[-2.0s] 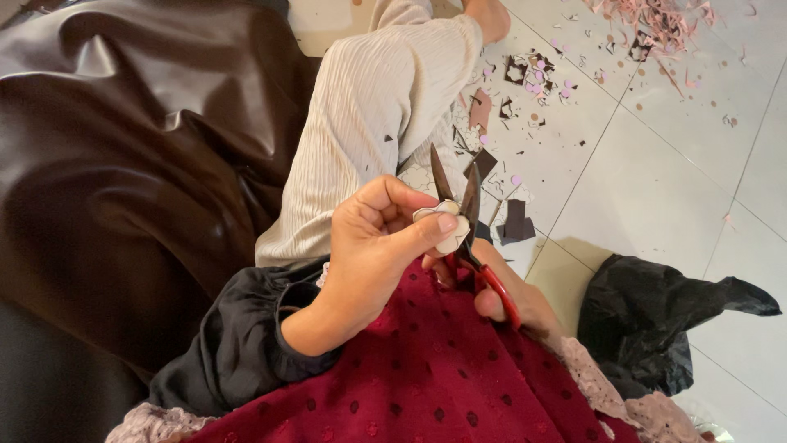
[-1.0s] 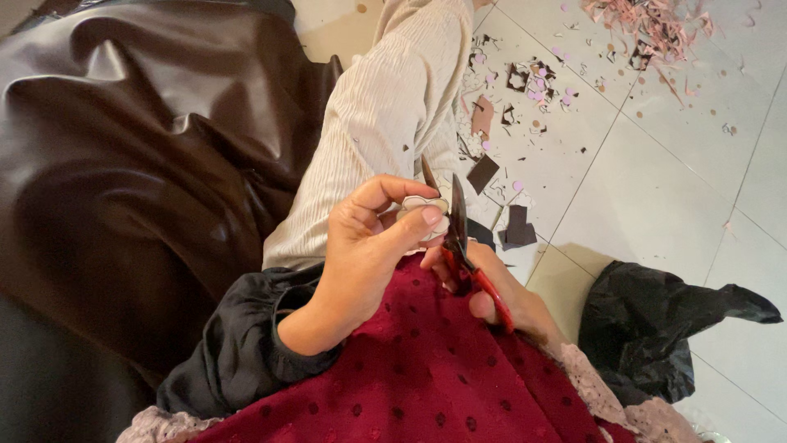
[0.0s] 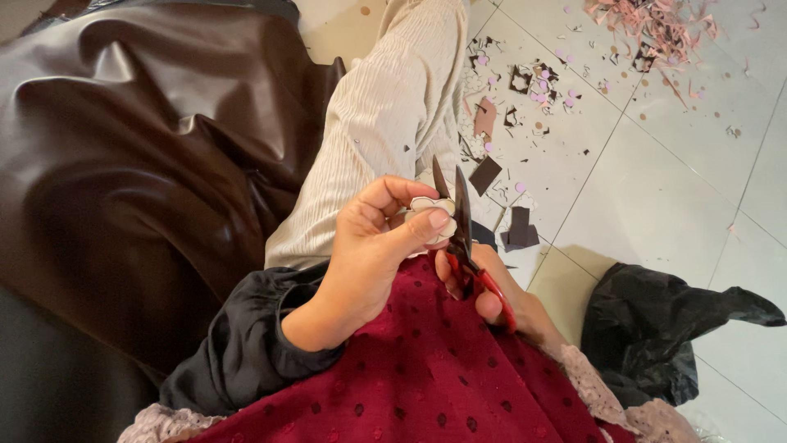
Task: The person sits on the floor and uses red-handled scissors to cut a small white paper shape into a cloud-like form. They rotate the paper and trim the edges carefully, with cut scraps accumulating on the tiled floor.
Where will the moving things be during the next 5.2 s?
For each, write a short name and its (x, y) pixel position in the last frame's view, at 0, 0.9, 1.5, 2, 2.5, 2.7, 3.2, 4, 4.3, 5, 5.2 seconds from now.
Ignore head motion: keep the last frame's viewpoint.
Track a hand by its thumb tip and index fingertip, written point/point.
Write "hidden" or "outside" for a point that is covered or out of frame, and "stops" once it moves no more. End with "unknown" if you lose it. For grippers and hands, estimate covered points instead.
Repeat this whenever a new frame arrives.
red-handled scissors: (462, 252) (462, 254) (461, 252) (464, 245) (462, 248) (462, 249) (462, 248) (516, 228) (500, 226) (464, 252) (462, 250)
white cloud-shaped paper cutout: (432, 220) (423, 218) (417, 208) (417, 207) (415, 202) (415, 201) (415, 201) (454, 254) (449, 225) (427, 220) (426, 219)
left hand: (436, 215)/(433, 197) (432, 219)/(419, 191) (426, 216)/(407, 171) (425, 218)/(407, 173) (422, 211)/(413, 180) (422, 210)/(412, 181) (423, 207)/(412, 180) (453, 233)/(463, 233) (449, 225)/(452, 217) (437, 221)/(431, 198) (437, 219)/(430, 199)
right hand: (503, 306)/(454, 280) (507, 308)/(469, 284) (497, 306)/(461, 282) (485, 297)/(458, 276) (478, 299)/(451, 272) (485, 302)/(456, 276) (490, 301)/(461, 280) (471, 250)/(470, 251) (484, 258)/(459, 244) (499, 311)/(435, 273) (499, 314)/(431, 271)

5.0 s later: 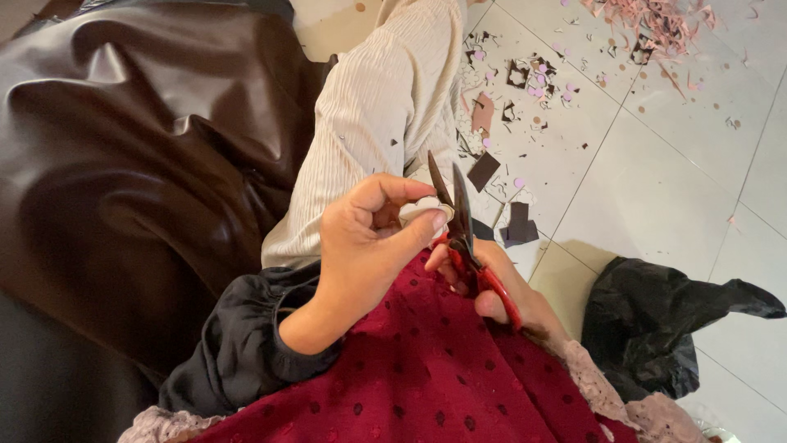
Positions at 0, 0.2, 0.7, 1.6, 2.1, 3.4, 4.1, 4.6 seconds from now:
red-handled scissors: (464, 249) (461, 247) (456, 251) (482, 230) (513, 221) (535, 212) (535, 212) (500, 214)
white cloud-shaped paper cutout: (425, 217) (424, 216) (421, 219) (441, 223) (459, 230) (475, 219) (472, 220) (427, 186)
left hand: (436, 217)/(429, 195) (436, 215)/(428, 196) (434, 217)/(427, 199) (437, 216)/(436, 210) (439, 215)/(447, 218) (448, 228)/(444, 222) (445, 224)/(451, 216) (414, 197)/(416, 181)
right hand: (498, 308)/(435, 270) (498, 310)/(431, 268) (492, 315)/(428, 270) (487, 282)/(446, 240) (474, 245)/(464, 246) (493, 225)/(490, 229) (492, 226)/(487, 233) (495, 251)/(458, 230)

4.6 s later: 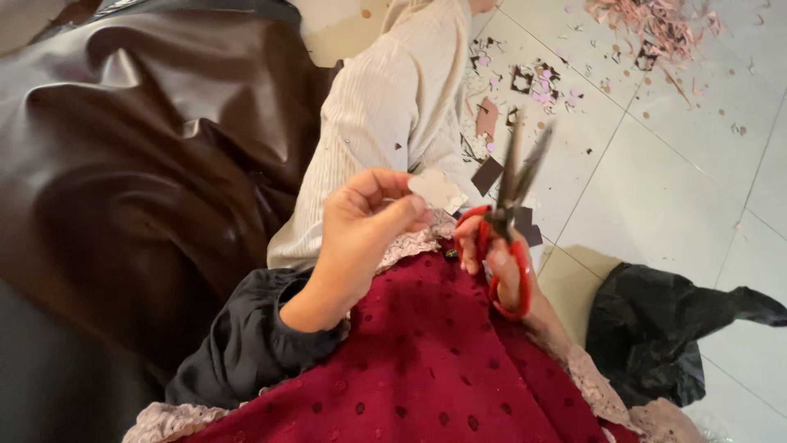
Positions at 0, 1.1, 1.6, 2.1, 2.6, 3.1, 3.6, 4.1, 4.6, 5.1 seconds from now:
red-handled scissors: (502, 218) (467, 245) (466, 249) (464, 250) (469, 244) (467, 245) (468, 246) (463, 245) (466, 252) (465, 252)
white cloud-shaped paper cutout: (429, 190) (415, 160) (415, 165) (405, 161) (402, 159) (407, 166) (411, 170) (398, 164) (410, 164) (417, 166)
left hand: (416, 200)/(418, 185) (404, 184)/(402, 161) (406, 187)/(403, 164) (396, 179)/(393, 165) (398, 181)/(388, 169) (406, 187)/(388, 177) (413, 190)/(397, 177) (399, 183)/(388, 167) (397, 182)/(397, 157) (400, 183)/(401, 159)
right hand: (497, 254)/(460, 234) (453, 288)/(460, 268) (455, 295)/(478, 278) (451, 296)/(457, 270) (451, 280)/(464, 268) (447, 281)/(462, 266) (451, 276)/(469, 274) (452, 284)/(452, 266) (453, 288)/(454, 267) (455, 289)/(456, 273)

